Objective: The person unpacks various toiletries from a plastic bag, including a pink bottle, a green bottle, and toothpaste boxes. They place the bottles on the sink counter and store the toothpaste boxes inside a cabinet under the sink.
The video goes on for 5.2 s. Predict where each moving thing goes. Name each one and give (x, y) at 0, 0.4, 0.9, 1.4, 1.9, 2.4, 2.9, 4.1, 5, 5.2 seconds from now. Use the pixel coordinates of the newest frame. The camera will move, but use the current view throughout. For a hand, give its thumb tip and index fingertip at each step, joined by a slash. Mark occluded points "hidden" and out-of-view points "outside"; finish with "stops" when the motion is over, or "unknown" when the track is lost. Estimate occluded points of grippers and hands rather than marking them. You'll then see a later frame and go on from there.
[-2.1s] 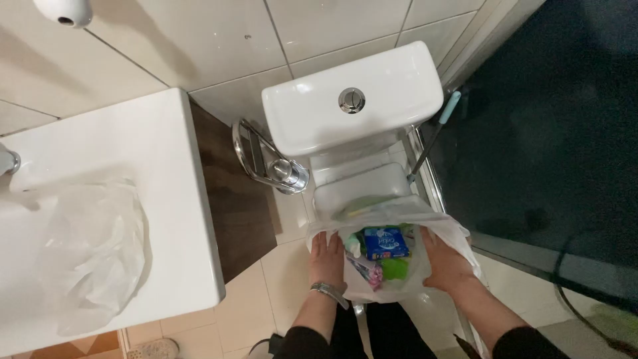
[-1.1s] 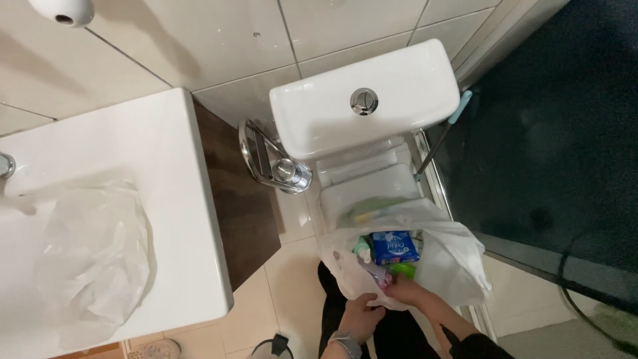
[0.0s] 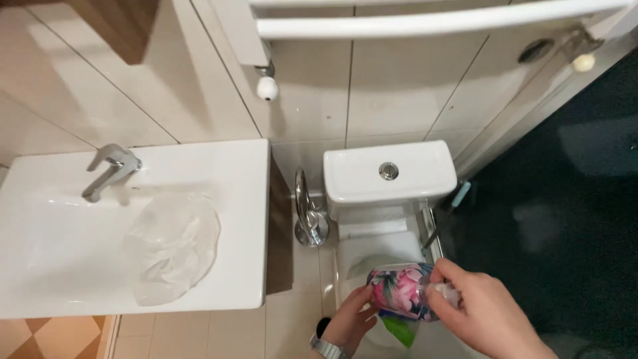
pink floral pump bottle: (407, 292) (396, 301) (353, 357) outside outside outside outside outside outside outside
left hand: (369, 283)/(376, 288) (360, 277)/(396, 265) (298, 331)/(336, 296) outside/(249, 334) outside outside outside outside (6, 217)/(49, 210) (32, 212)/(67, 208)
right hand: (426, 290)/(437, 292) (400, 312)/(416, 290) outside/(317, 315) outside outside outside outside outside outside outside

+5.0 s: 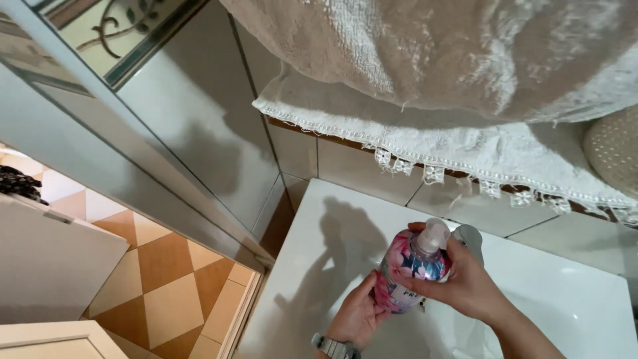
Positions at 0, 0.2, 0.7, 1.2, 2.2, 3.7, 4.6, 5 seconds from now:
pink floral pump bottle: (410, 270) (411, 242) (413, 210) (411, 213) (421, 217) stops
left hand: (374, 274)/(393, 271) (371, 264)/(384, 263) (364, 274)/(381, 272) (366, 278)/(382, 273) (391, 302)/(399, 293) outside outside outside
right hand: (403, 282)/(409, 232) (404, 254)/(418, 212) (408, 221)/(434, 227) (409, 222)/(421, 224) (447, 272)/(477, 220) outside outside outside

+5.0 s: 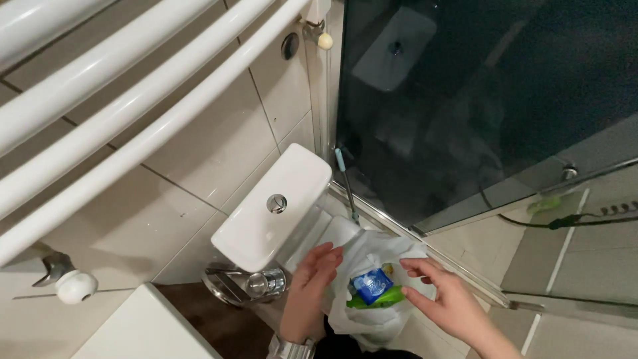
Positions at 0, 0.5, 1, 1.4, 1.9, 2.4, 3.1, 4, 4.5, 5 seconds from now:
mint green pump bottle: hidden hidden hidden hidden hidden hidden (367, 281) (447, 271) (458, 283) (453, 322)
left hand: (333, 258)/(335, 246) (342, 270)/(338, 263) (352, 309)/(347, 305) (341, 320)/(337, 315) (338, 322)/(335, 317) (341, 325)/(339, 321) (350, 316)/(342, 309) unknown
right hand: (405, 290)/(400, 264) (392, 282)/(382, 273) (384, 309)/(370, 294) (356, 301)/(347, 281) (349, 296)/(347, 287) (361, 301)/(357, 284) (379, 282)/(366, 264) (476, 217)/(407, 171) (505, 259)/(432, 202) (499, 311)/(417, 253)

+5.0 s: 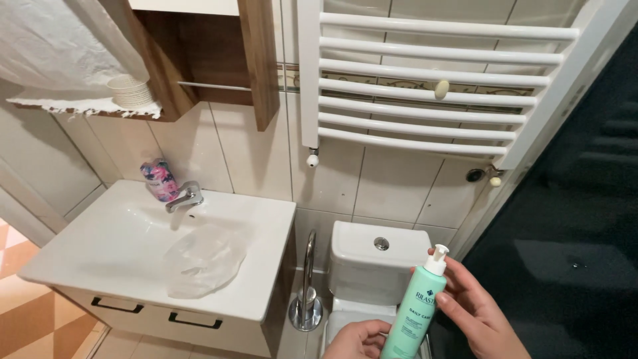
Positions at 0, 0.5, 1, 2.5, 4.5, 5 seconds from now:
mint green pump bottle: (416, 310) (365, 296) (308, 272) (216, 192) (215, 197) (213, 199)
left hand: (389, 357)/(400, 332) (363, 344)/(361, 318) (303, 312)/(309, 292) (233, 286)/(228, 280) unknown
right hand: (439, 296)/(433, 255) (377, 290)/(369, 255) (313, 291)/(311, 249) (210, 200)/(215, 184) (213, 205)/(210, 189) (222, 211)/(223, 189)

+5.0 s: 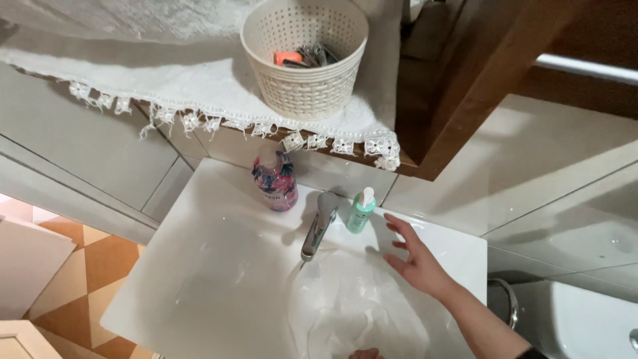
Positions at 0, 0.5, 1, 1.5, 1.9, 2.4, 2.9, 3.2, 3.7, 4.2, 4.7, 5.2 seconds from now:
right hand: (387, 257)/(387, 215) (424, 343)/(426, 293) outside/(509, 355) outside outside outside outside outside outside outside outside outside

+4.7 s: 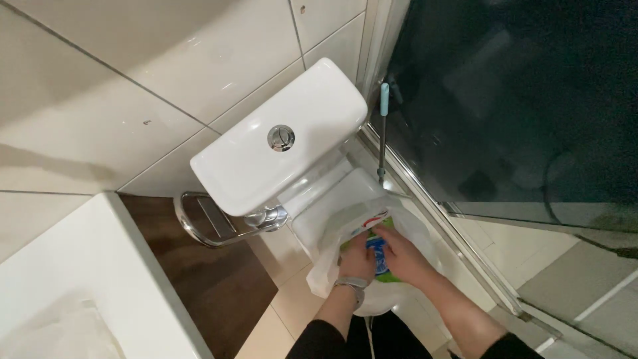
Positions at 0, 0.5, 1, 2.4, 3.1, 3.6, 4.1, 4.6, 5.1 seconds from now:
Aquafresh toothpaste box: (370, 223) (370, 233) (370, 242) outside outside outside outside outside outside
left hand: (371, 242)/(366, 229) (360, 238)/(360, 229) (372, 258)/(358, 249) outside outside outside outside outside outside
right hand: (385, 244)/(374, 225) (404, 269)/(393, 255) (409, 281)/(400, 264) outside outside/(488, 348) outside unknown

